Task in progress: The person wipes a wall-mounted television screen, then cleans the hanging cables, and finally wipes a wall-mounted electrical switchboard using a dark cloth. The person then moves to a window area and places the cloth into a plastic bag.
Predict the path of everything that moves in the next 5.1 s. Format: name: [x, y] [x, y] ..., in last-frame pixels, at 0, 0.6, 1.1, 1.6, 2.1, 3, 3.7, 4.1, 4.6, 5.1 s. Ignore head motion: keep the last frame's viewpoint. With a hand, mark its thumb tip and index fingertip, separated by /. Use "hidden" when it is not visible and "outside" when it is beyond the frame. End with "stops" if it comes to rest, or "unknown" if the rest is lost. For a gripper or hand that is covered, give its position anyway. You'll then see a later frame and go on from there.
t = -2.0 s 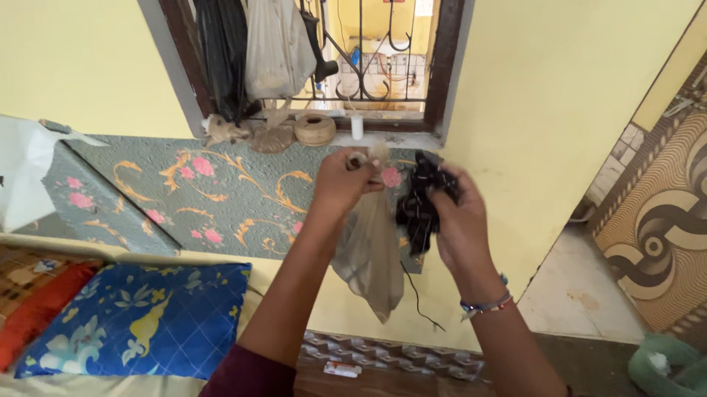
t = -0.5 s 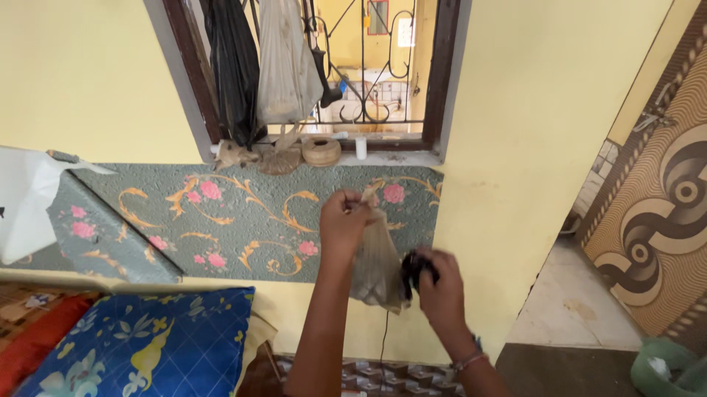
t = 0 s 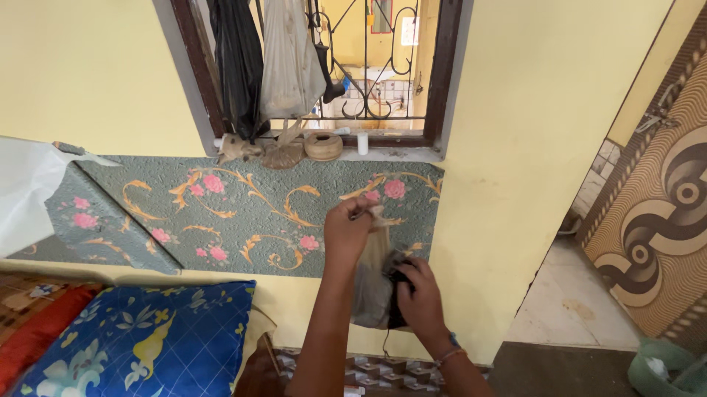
translucent beige plastic bag: [372, 276] [386, 298] [378, 283] [375, 304] [371, 290] [371, 294] [371, 268] [377, 302] [372, 269] [377, 307]
black checked cloth: [398, 282] [399, 257] [402, 280] [382, 260] [389, 250] [402, 264] [376, 313] [393, 247] [365, 309] [393, 251]
left hand: [371, 213]/[376, 204] [385, 230]/[390, 226] [374, 226]/[377, 220] [369, 227]/[370, 220] [383, 229]/[379, 219] [366, 226]/[361, 225] [346, 215]/[343, 201] [361, 222]/[364, 225] [348, 215]/[352, 221] [365, 214]/[365, 216]
right hand: [404, 281]/[399, 265] [409, 259]/[396, 232] [411, 295]/[400, 286] [389, 277]/[379, 264] [375, 248]/[380, 242] [385, 248]/[386, 238] [368, 335]/[362, 320] [410, 239]/[420, 218] [372, 325]/[364, 312] [393, 253]/[398, 234]

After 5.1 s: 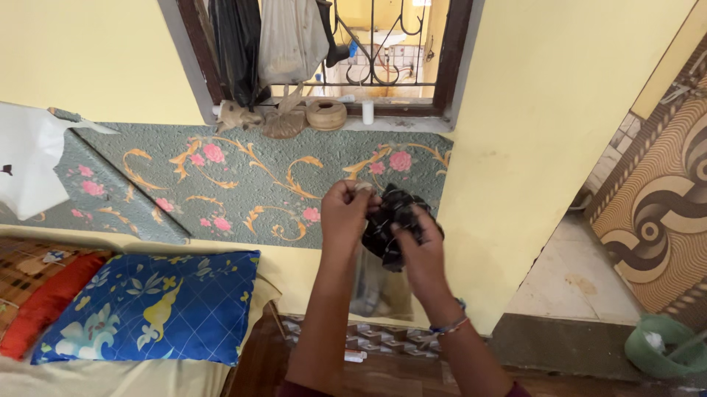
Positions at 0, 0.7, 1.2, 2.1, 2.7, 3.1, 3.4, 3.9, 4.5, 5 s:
translucent beige plastic bag: [379, 281] [380, 249] [386, 285] [400, 253] [386, 266] [407, 250] [407, 254] [398, 261] [398, 286] [392, 274]
black checked cloth: [395, 225] [415, 284] [387, 256] [408, 270] [411, 244] [419, 284] [429, 286] [415, 267] [416, 254] [410, 308]
left hand: [367, 187]/[367, 189] [372, 180]/[369, 182] [381, 186]/[377, 188] [394, 181]/[397, 184] [386, 187]/[388, 190] [405, 186]/[407, 190] [400, 188]/[406, 190] [405, 191]/[404, 196] [402, 202]/[401, 205] [401, 205]/[401, 208]
right hand: [395, 227]/[401, 207] [420, 269]/[419, 268] [391, 271]/[392, 246] [409, 278]/[417, 248] [411, 249]/[417, 226] [415, 288]/[423, 269] [429, 285]/[435, 272] [415, 278]/[420, 250] [418, 258]/[415, 238] [417, 300]/[423, 285]

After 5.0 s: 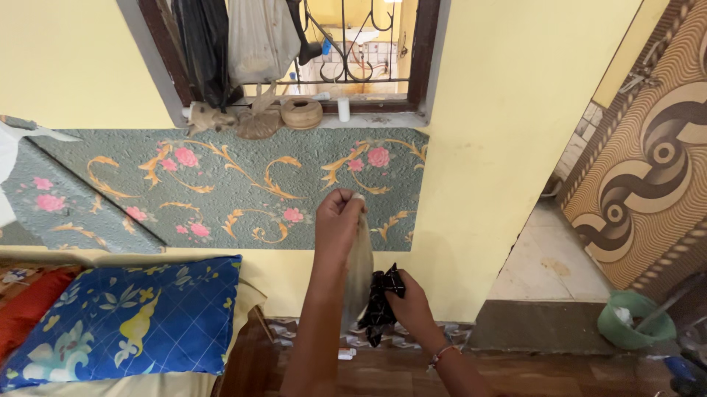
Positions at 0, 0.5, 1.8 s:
translucent beige plastic bag: [358, 270] [361, 292] [359, 274]
black checked cloth: [381, 300] [378, 249] [382, 290]
right hand: [388, 291]/[392, 275] [372, 252]/[377, 236] [379, 281]/[377, 275]

